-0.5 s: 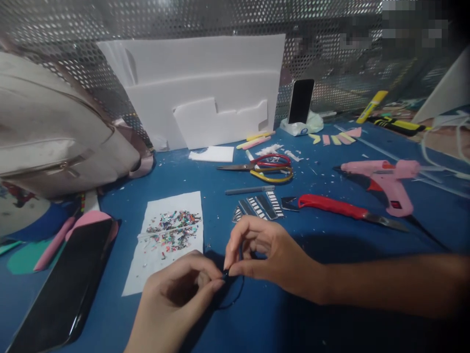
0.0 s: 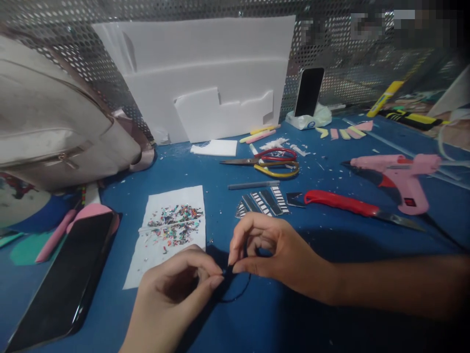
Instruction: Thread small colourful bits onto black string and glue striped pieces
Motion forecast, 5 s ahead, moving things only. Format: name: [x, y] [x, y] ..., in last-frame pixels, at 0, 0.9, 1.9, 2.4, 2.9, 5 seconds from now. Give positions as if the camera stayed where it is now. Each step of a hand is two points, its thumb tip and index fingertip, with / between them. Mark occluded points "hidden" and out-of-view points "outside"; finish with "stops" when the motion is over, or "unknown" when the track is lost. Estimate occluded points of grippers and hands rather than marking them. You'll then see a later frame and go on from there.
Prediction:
black string: [241, 293] [241, 294] [240, 295] [239, 295] [237, 297] [242, 282]
left hand: [218, 273]/[218, 282] [219, 276]/[219, 285] [219, 275]/[219, 284] [218, 275]/[217, 286] [227, 280]/[220, 276] unknown
right hand: [233, 272]/[237, 252] [232, 276]/[237, 255] [231, 275]/[236, 260] [231, 275]/[234, 259] [230, 286]/[233, 270] [249, 258]/[242, 259]

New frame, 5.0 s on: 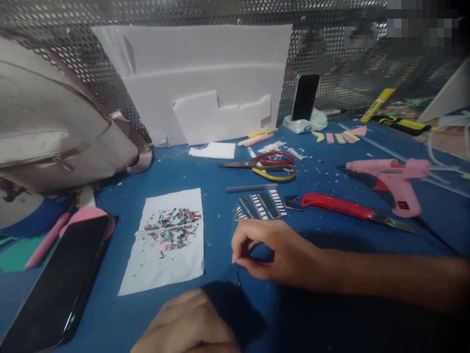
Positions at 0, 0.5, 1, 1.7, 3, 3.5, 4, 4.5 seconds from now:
black string: [240, 286] [239, 287] [239, 310] stops
right hand: [247, 262]/[241, 263] [239, 262]/[237, 260] [234, 276]/[237, 262] [237, 271]/[236, 257] [237, 284]/[233, 262] [238, 284]/[232, 266] [238, 288]/[233, 270] [237, 290]/[232, 274]

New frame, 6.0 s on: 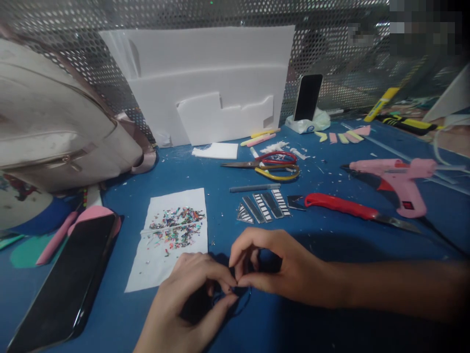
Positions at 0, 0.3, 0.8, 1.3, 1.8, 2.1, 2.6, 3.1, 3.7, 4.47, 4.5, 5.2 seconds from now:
black string: [245, 305] [246, 303] [246, 303] [245, 305] [242, 309] [239, 313] [247, 304] [254, 309] [254, 307] [243, 303] [243, 303] [244, 296]
left hand: [229, 290]/[232, 296] [229, 288]/[230, 299] [229, 291]/[229, 303] [227, 293]/[228, 305] [226, 291]/[227, 304] [229, 291]/[234, 304] [236, 300]/[240, 315] [238, 316]/[243, 335] [238, 314]/[246, 330] [221, 281]/[224, 299] [221, 280]/[224, 298] [221, 281]/[217, 300]
right hand: [241, 284]/[231, 269] [243, 268]/[238, 260] [238, 290]/[239, 281] [239, 286]/[241, 293] [238, 296]/[245, 307] [245, 308]/[250, 314] [234, 287]/[250, 301] [186, 242]/[190, 242] [179, 243]/[183, 243] [231, 253]/[230, 252] [233, 255]/[234, 254] [245, 268]/[247, 261]

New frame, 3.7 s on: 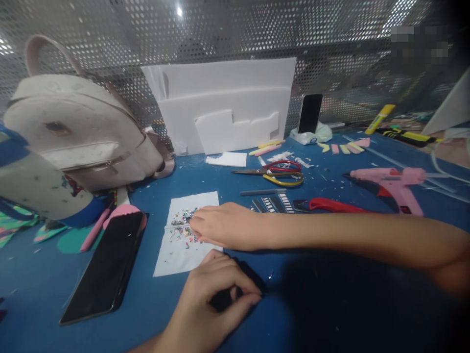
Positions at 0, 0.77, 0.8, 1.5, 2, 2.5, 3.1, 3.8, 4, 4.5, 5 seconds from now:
black string: [267, 285] [257, 283] [258, 283] [257, 280] [258, 277] [257, 278] [257, 278] [257, 277] [256, 276] [254, 274] [244, 275]
left hand: [254, 291]/[261, 303] [238, 265]/[242, 279] [238, 264]/[242, 278] [238, 267]/[235, 282] [239, 266]/[239, 283] [239, 267]/[239, 285] [240, 268]/[238, 286] [240, 268]/[240, 285] [242, 270]/[243, 287] [245, 273]/[245, 289] [252, 281]/[256, 272]
right hand: [201, 235]/[203, 236] [247, 241]/[246, 241] [249, 242]/[249, 243] [259, 253]/[261, 248] [258, 256]/[262, 251] [258, 257]/[263, 254] [257, 257]/[263, 253] [259, 261]/[263, 257] [260, 267]/[259, 263] [258, 269]/[256, 267] [259, 268]/[260, 267]

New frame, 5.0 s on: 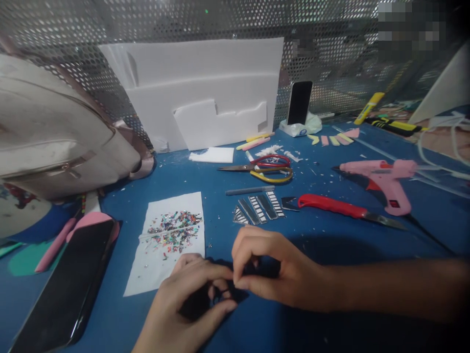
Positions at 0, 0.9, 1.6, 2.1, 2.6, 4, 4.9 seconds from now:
black string: [222, 294] [231, 305] [245, 256] [246, 252] [253, 248] [225, 239] [229, 247]
bunch of black-and-white striped pieces: [258, 208] [258, 208] [258, 208] [258, 208] [258, 208] [251, 214] [262, 243]
left hand: [233, 298]/[237, 288] [217, 283]/[227, 303] [210, 259]/[213, 268] [205, 236]/[204, 247] [215, 248]/[214, 256] [225, 245]/[229, 257] [227, 245]/[231, 256]
right hand: [240, 285]/[240, 285] [245, 324]/[231, 325] [274, 253]/[259, 251] [276, 256]/[270, 254] [286, 233]/[272, 234] [245, 231]/[239, 213] [238, 228]/[224, 230]

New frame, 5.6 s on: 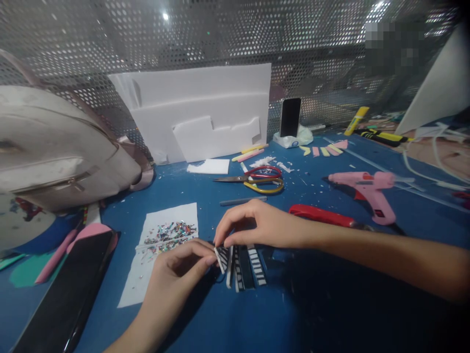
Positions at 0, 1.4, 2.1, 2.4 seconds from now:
black string: [218, 275] [224, 251] [222, 257] [222, 254]
right hand: [225, 249]/[218, 249] [226, 236]/[227, 239] [223, 237]/[226, 241] [224, 230]/[228, 234]

